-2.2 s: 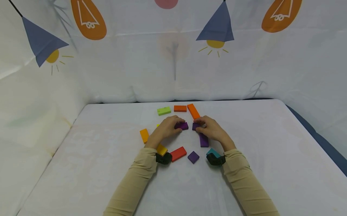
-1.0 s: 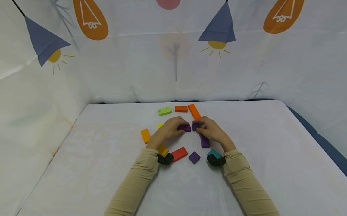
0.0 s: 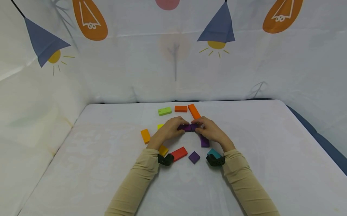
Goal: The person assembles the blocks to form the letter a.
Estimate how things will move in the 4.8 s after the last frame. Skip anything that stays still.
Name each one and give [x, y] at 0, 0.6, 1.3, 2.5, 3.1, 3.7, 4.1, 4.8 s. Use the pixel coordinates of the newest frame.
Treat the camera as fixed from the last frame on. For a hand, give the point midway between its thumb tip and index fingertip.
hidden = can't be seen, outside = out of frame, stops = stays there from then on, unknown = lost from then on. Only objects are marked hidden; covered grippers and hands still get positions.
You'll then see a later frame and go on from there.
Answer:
bright yellow rectangular block: [160, 127] [160, 127] [160, 127] [160, 127] [160, 127] [160, 127] [166, 131] [166, 131]
left hand: [187, 129] [188, 129] [188, 129] [174, 125] [170, 128] [170, 128] stops
right hand: [195, 127] [195, 127] [195, 128] [197, 125] [200, 123] [203, 119] [204, 117] [202, 116]

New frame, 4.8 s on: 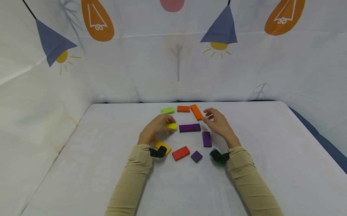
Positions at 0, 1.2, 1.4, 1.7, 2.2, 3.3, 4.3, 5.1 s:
right hand: [205, 116] [202, 113] [201, 113] [201, 112] [199, 110] [196, 109] [196, 112] [195, 113]

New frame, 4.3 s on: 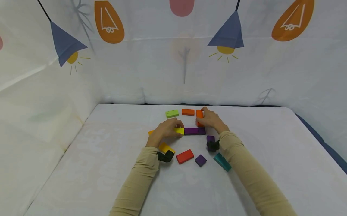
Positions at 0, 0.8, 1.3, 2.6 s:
right hand: [201, 115] [200, 116] [200, 117] [203, 122]

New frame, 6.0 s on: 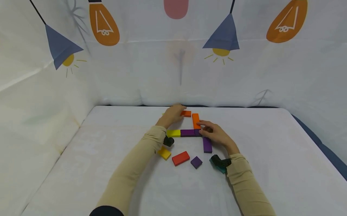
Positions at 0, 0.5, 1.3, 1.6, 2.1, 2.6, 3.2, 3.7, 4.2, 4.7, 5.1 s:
left hand: [186, 113] [186, 113] [186, 115] [185, 115] [186, 116] [186, 117] [187, 117] [185, 112] [174, 113] stops

